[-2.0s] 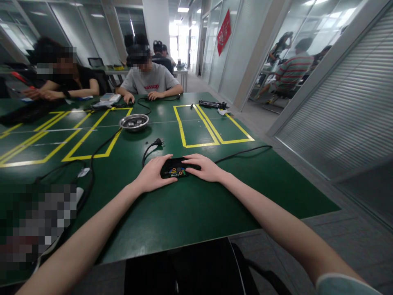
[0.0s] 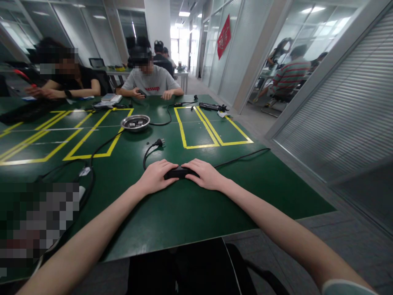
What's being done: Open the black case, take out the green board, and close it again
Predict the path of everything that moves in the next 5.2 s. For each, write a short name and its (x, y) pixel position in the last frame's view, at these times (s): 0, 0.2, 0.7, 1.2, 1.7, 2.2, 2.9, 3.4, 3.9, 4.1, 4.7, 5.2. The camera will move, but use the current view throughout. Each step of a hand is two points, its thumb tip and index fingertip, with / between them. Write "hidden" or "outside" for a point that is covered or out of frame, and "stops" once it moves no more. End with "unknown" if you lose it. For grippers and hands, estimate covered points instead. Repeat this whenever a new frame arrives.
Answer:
black case lid: (177, 172) (178, 174) (175, 172) (181, 170) (175, 174) (185, 167) (224, 144) (233, 139) (238, 139) (242, 137) stops
black case base: (177, 176) (178, 178) (175, 176) (181, 174) (175, 177) (184, 171) (224, 147) (233, 143) stops
green circuit board with power cord: (178, 173) (178, 173) (178, 173) (178, 173) (178, 173) (178, 173) (178, 173) (178, 173) (178, 173) (178, 173) (234, 141) (233, 141)
left hand: (178, 178)/(179, 169) (180, 179)/(181, 170) (181, 178)/(177, 171) (180, 176)/(178, 170) (180, 178)/(179, 174) (180, 175)/(180, 160) (180, 181)/(185, 174) stops
right hand: (184, 177)/(180, 169) (183, 180)/(177, 172) (185, 177)/(176, 170) (184, 176)/(179, 169) (183, 179)/(174, 171) (188, 171)/(178, 159) (221, 148)/(223, 138) (230, 142)/(236, 137) (235, 143)/(241, 136) (238, 139)/(243, 136) (232, 141)/(245, 131) (236, 141)/(242, 137)

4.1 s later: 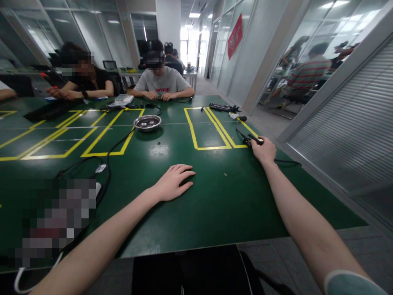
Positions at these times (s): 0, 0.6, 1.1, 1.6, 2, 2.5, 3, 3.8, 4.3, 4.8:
black case lid: (256, 139) (258, 142) (255, 142) (212, 155) (202, 158) (188, 163) (188, 164) (186, 163) stops
black case base: (250, 145) (251, 145) (249, 146) (210, 163) (193, 188) stops
green circuit board with power cord: (251, 143) (251, 143) (249, 143) (211, 159) (192, 179) (199, 171) (189, 176) (186, 176) stops
left hand: (192, 183)/(197, 176) (191, 181)/(197, 176) (191, 182)/(197, 176) (193, 181)/(197, 170) (192, 189)/(195, 168) (189, 185)/(193, 165) (181, 186)/(191, 169) (183, 182)/(190, 169) (184, 186)/(192, 166) (188, 181)/(191, 166)
right hand: (251, 141)/(256, 138) (245, 143)/(259, 133) (249, 143)/(255, 139) (207, 164)/(205, 155) (191, 185)/(185, 175) (205, 169)/(200, 167) (193, 173)/(191, 174) (189, 173)/(190, 174) stops

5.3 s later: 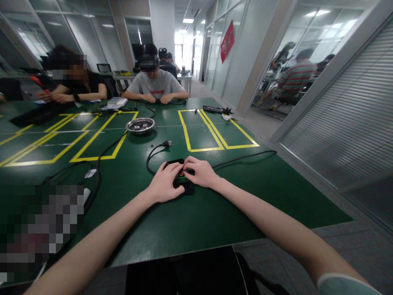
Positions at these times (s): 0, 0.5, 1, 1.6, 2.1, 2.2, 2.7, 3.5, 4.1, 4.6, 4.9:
black case base: (185, 188) (185, 188) (181, 189) (181, 189) (182, 190) (182, 190) (182, 185) (181, 181) stops
green circuit board with power cord: (181, 175) (180, 175) (180, 175) (180, 187) (182, 187) (182, 187) (181, 183) (181, 178) stops
left hand: (182, 186)/(186, 167) (182, 183)/(184, 167) (168, 175)/(167, 177) (170, 187)/(168, 186) (171, 189)/(167, 188) (171, 191)/(165, 190) (172, 185)/(166, 186) (173, 169)/(167, 170) (169, 168)/(173, 164) (172, 172)/(171, 172) (173, 174)/(171, 166)
right hand: (183, 172)/(184, 173) (184, 174)/(184, 175) (186, 173)/(186, 176) (187, 184)/(189, 188) (192, 180)/(197, 181) (193, 178)/(201, 180) (188, 174)/(197, 183) (188, 168)/(193, 173) (187, 168)/(186, 162) (189, 171)/(187, 164) (189, 172)/(185, 164)

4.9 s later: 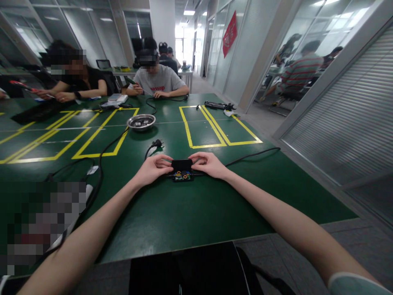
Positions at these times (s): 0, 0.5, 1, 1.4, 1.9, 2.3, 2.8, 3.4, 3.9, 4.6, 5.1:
black case lid: (182, 165) (182, 165) (181, 167) (181, 170) (182, 173) (182, 173) (183, 174) (184, 170) (182, 173) (248, 132) (239, 138)
black case base: (182, 179) (182, 179) (182, 179) (182, 179) (181, 179) (182, 179) (184, 178) (184, 174) (182, 177) (247, 135) (239, 142)
left hand: (174, 170)/(173, 162) (173, 170)/(172, 164) (173, 172)/(171, 166) (170, 168)/(173, 167) (175, 174)/(175, 172) (177, 175)/(176, 174) (184, 182)/(171, 180) (185, 177)/(183, 171) (185, 174)/(186, 170) (182, 178)/(187, 172) (183, 179)/(187, 177)
right hand: (191, 168)/(187, 160) (190, 169)/(188, 162) (189, 164)/(188, 163) (189, 171)/(190, 169) (190, 180)/(192, 179) (187, 181)/(184, 173) (189, 183)/(185, 173) (186, 176)/(187, 171) (187, 181)/(180, 171) (241, 135)/(249, 133) (234, 141)/(240, 137)

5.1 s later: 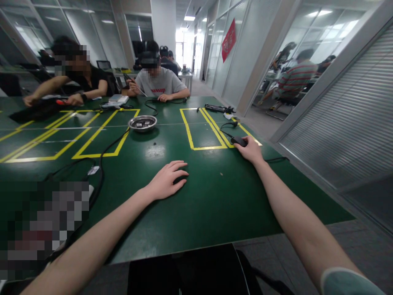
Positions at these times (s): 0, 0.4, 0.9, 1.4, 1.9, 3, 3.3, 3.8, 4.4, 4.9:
black case lid: (239, 141) (241, 140) (244, 140) (247, 136) (253, 140) (205, 157) (197, 159) (182, 163) stops
black case base: (238, 144) (241, 143) (243, 143) (241, 145) (242, 146) (203, 164) (183, 187) (185, 190) (183, 189) (181, 187)
green circuit board with power cord: (183, 178) (183, 178) (183, 178) (183, 178) (242, 143) (205, 160) (184, 182) (195, 170) (182, 175) (181, 174)
left hand: (184, 181)/(188, 179) (185, 181)/(188, 179) (185, 180)/(188, 180) (185, 181)/(189, 180) (185, 181)/(188, 180) (188, 184)/(191, 171) (190, 190)/(183, 181) (184, 184)/(185, 169) (183, 186)/(182, 172) (176, 176)/(170, 172)
right hand: (234, 144)/(240, 140) (237, 144)/(241, 138) (238, 144)/(243, 138) (247, 138)/(246, 140) (245, 139)/(249, 136) (200, 165)/(198, 158) (183, 190)/(179, 183) (196, 178)/(198, 169) (190, 175)/(189, 175) (188, 174)/(188, 174)

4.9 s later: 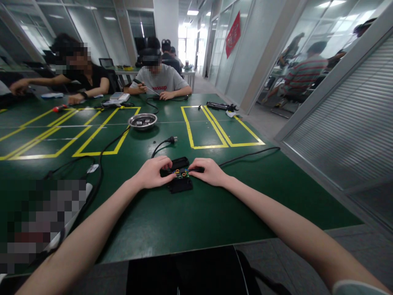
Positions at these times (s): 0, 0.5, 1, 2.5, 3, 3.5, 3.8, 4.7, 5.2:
black case base: (181, 186) (181, 186) (181, 186) (182, 187) (182, 178) stops
green circuit board with power cord: (181, 173) (180, 173) (181, 174) (181, 183) (182, 175) stops
left hand: (175, 175)/(170, 171) (171, 176)/(169, 173) (173, 182)/(173, 170) (171, 187)/(167, 184) (173, 178)/(172, 176) (172, 176)/(169, 179) (174, 171)/(172, 176) (174, 166)/(173, 161) (174, 168)/(174, 162)
right hand: (188, 173)/(188, 173) (189, 173)/(188, 173) (188, 172)/(189, 174) (193, 181)/(194, 182) (190, 167)/(192, 170) (188, 167)/(189, 167) (189, 166)/(190, 165) (191, 166)/(186, 160) (191, 167)/(186, 161)

